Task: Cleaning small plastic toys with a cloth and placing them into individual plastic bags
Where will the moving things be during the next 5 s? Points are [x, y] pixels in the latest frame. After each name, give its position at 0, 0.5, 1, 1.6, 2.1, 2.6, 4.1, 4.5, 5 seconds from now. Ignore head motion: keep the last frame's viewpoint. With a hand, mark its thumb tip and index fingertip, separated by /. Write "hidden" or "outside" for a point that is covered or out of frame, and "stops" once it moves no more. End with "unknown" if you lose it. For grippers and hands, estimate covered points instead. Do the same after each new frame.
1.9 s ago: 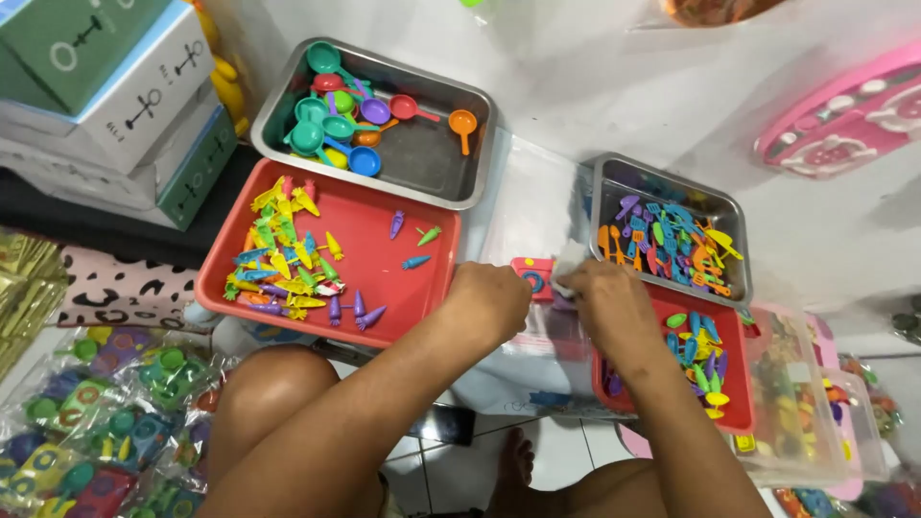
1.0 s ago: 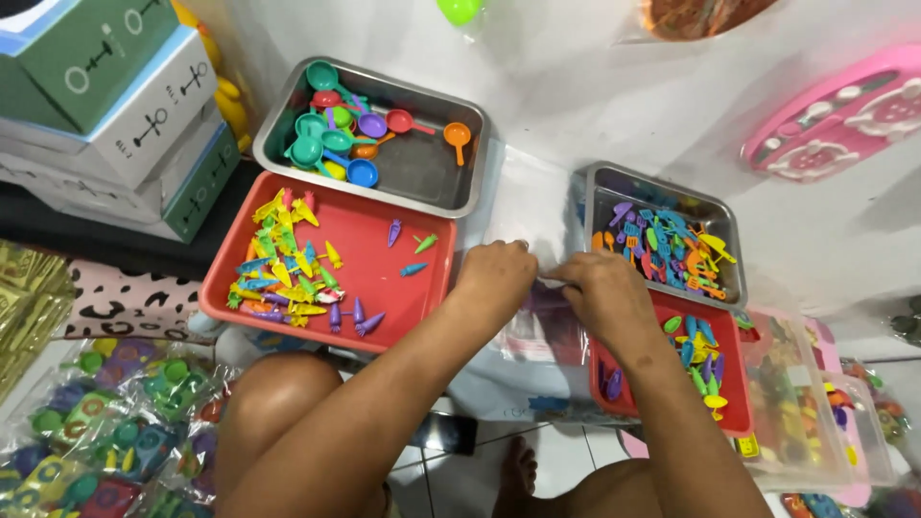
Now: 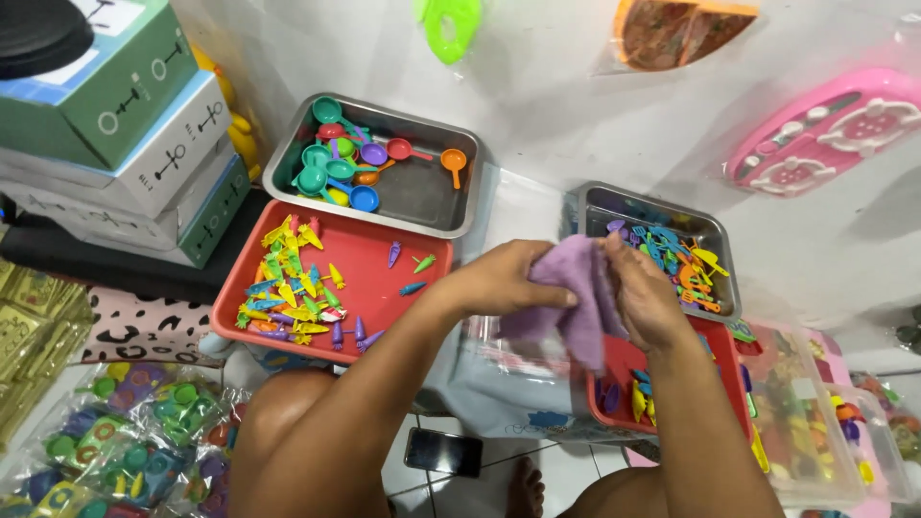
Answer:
purple and grey cloth: [571, 295] [480, 230] [484, 187] [623, 190] [607, 203] [577, 215] [597, 242] [586, 221] [576, 223]
red toy stove: hidden [517, 303] [523, 289] [605, 202] [600, 216] [586, 226] [577, 231] [542, 245] [570, 232]
left hand: [569, 304]/[564, 274] [516, 196]/[503, 218] [483, 195]/[486, 175] [628, 264]/[647, 240] [591, 259]/[617, 250] [583, 235]/[579, 190] [601, 234]/[613, 210] [610, 224]/[627, 201] [604, 237]/[619, 198]
right hand: [617, 236]/[583, 253] [539, 326]/[530, 283] [541, 321]/[545, 274] [645, 221]/[626, 188] [701, 213]/[651, 160] [696, 210]/[633, 160] [667, 208]/[609, 189] [627, 215]/[586, 219] [647, 221]/[601, 192]

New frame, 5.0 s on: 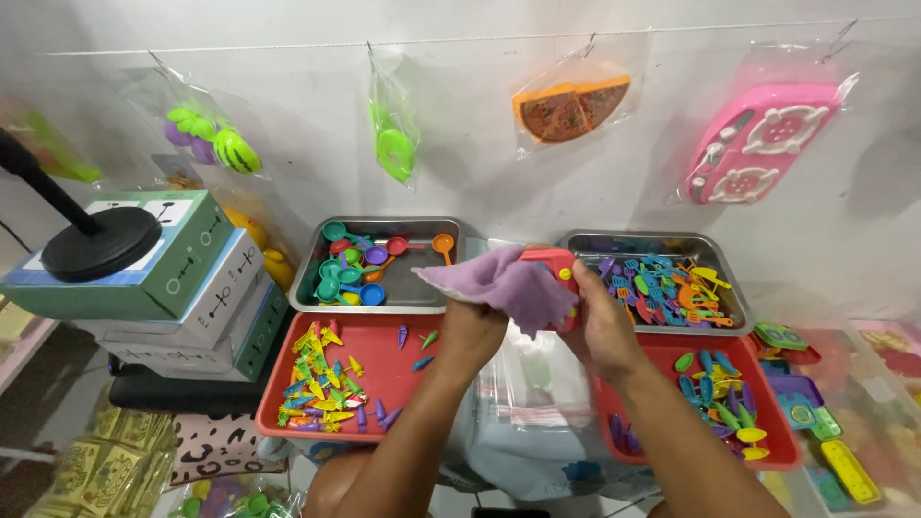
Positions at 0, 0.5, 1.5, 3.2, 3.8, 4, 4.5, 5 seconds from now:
purple and grey cloth: [504, 285] [490, 282] [327, 331] hidden [457, 354] [461, 363] [456, 331] [477, 355]
red toy stove: [553, 283] [549, 288] [430, 355] [466, 392] stops
small yellow toy pot: hidden hidden hidden [678, 243] [536, 334] [478, 346] [503, 325] [503, 331]
left hand: [528, 292]/[534, 258] [513, 292]/[523, 251] [349, 368]/[370, 330] unknown
right hand: [583, 266]/[543, 250] [527, 314]/[555, 237] [437, 355]/[419, 324] [677, 253]/[684, 232] [533, 350]/[535, 315] [460, 369]/[475, 323] [489, 346]/[505, 301] [494, 349]/[504, 303]

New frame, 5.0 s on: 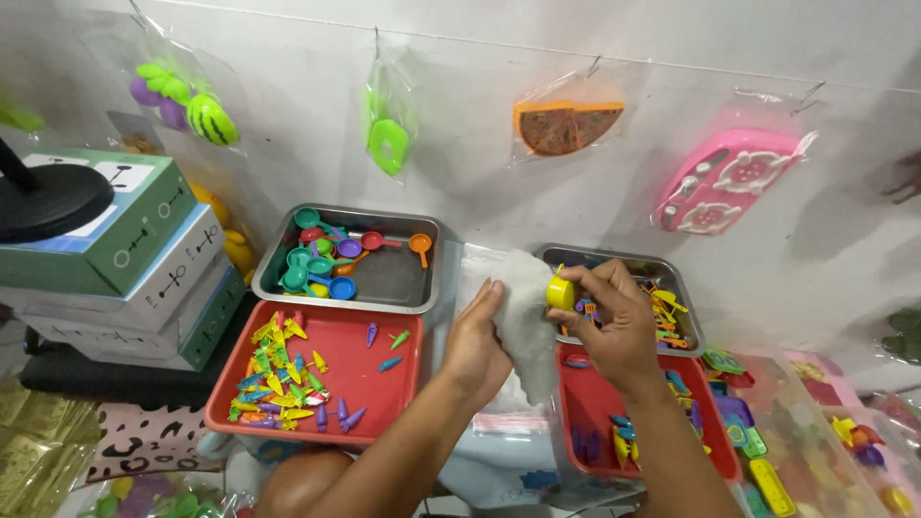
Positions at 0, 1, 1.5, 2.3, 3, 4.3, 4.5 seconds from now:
purple and grey cloth: [527, 317] [519, 286] [526, 307] [556, 283] [523, 337] [469, 256] [465, 258]
small yellow toy pot: [560, 294] [558, 284] hidden hidden [523, 300] [500, 359] [500, 359]
left hand: [499, 281]/[503, 266] [520, 304]/[525, 287] [549, 298]/[537, 301] [551, 327]/[544, 281] [504, 297]/[512, 285] [444, 238]/[442, 224] [436, 240]/[442, 232]
right hand: [549, 310]/[563, 267] [555, 305]/[576, 266] [535, 314]/[544, 283] [555, 307]/[557, 310] [517, 316]/[520, 288] [552, 317]/[553, 297] [667, 287]/[663, 275]

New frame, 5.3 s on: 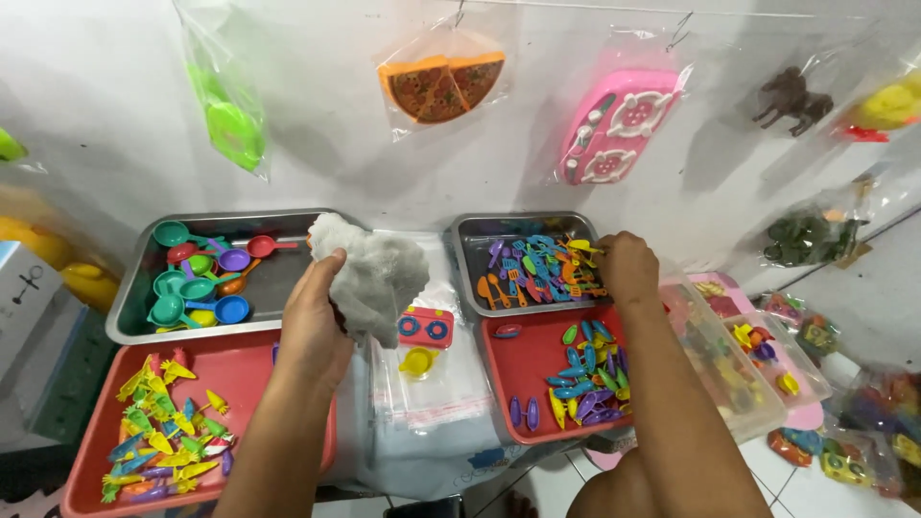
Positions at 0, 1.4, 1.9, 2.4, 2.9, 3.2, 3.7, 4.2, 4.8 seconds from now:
purple and grey cloth: [371, 273] [445, 309] [416, 302] [431, 319] [409, 297] [423, 288] [411, 308] [436, 325] [435, 322]
yellow toy spatula and knife: [584, 248] [441, 294] [437, 312] [445, 343] [413, 310] [408, 302] [411, 312] [453, 347] [451, 359]
left hand: [335, 253]/[346, 240] [448, 318]/[443, 277] [423, 291]/[422, 287] [441, 298]/[437, 291] [416, 291]/[414, 281] [428, 312]/[419, 287] [407, 290]/[406, 275] [432, 311]/[418, 310] [423, 313]/[387, 345]
right hand: [599, 253]/[599, 245] [481, 275]/[479, 266] [466, 271]/[455, 253] [465, 292]/[462, 308] [461, 300]/[463, 281] [470, 284]/[477, 264] [490, 273]/[477, 251] [454, 313]/[458, 299] [452, 315]/[454, 295]

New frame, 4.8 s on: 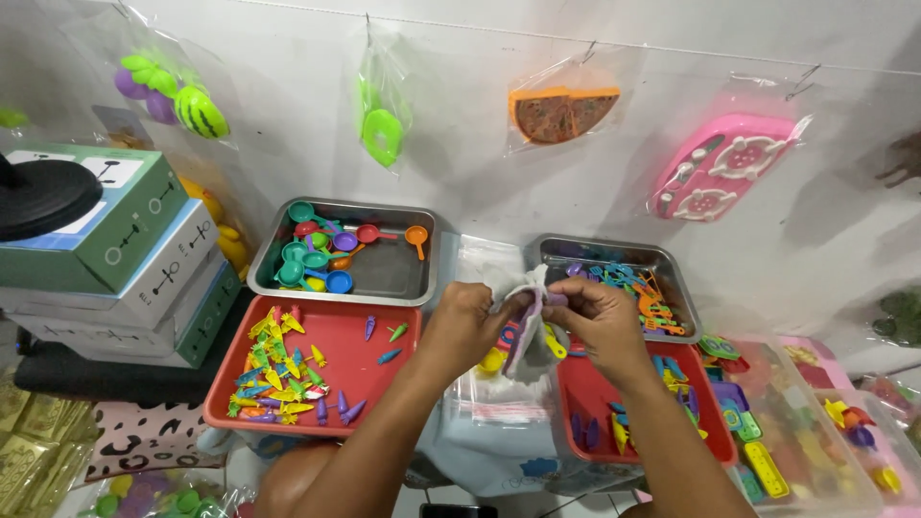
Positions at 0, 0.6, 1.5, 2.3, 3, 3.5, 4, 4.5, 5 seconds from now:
purple and grey cloth: [527, 317] [529, 308] [536, 284] [544, 295] [530, 302] [530, 307] [536, 312] [530, 306] [551, 307]
yellow toy spatula and knife: [554, 342] [560, 345] [551, 291] [536, 272] [529, 269] [526, 281] [526, 286] [524, 297] [528, 285]
left hand: [521, 306]/[484, 328] [538, 304]/[500, 323] [458, 256]/[523, 268] [546, 306]/[538, 294] [533, 297]/[520, 275] [513, 293]/[514, 275] [513, 302]/[499, 316] [513, 309]/[507, 297] [530, 305]/[521, 304]
right hand: [540, 315]/[545, 297] [546, 309]/[549, 291] [564, 283]/[594, 272] [550, 286]/[575, 285] [544, 294]/[547, 278] [538, 304]/[541, 286] [544, 303]/[546, 288] [538, 309]/[542, 303] [548, 298]/[553, 302]

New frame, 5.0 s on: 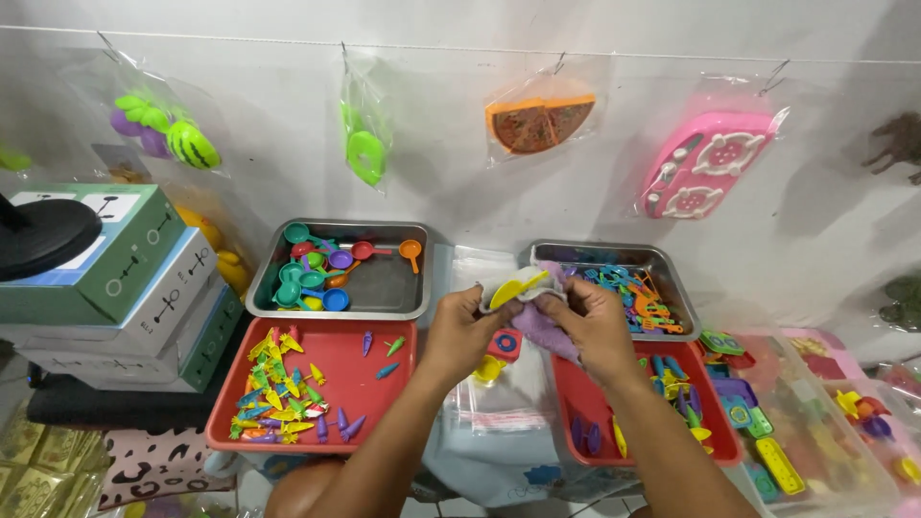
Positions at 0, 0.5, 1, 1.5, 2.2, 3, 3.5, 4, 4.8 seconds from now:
purple and grey cloth: [538, 311] [541, 310] [518, 299] [532, 308] [525, 306] [503, 295] [431, 272] [462, 296] [500, 298]
yellow toy spatula and knife: [514, 291] [522, 274] [515, 295] [509, 292] [521, 284] [536, 290] [519, 313] [485, 359] [485, 359]
left hand: [517, 310]/[509, 310] [524, 310]/[515, 305] [511, 309]/[501, 289] [514, 309]/[506, 296] [512, 306]/[505, 295] [517, 321]/[500, 294] [408, 261]/[419, 249] [451, 298]/[450, 271] [476, 299]/[483, 281]
right hand: [534, 302]/[539, 306] [540, 301]/[535, 297] [534, 318]/[539, 301] [530, 314]/[541, 297] [526, 302]/[536, 284] [560, 295]/[557, 282] [534, 308]/[533, 301] [531, 287]/[515, 329] [600, 317]/[595, 311]

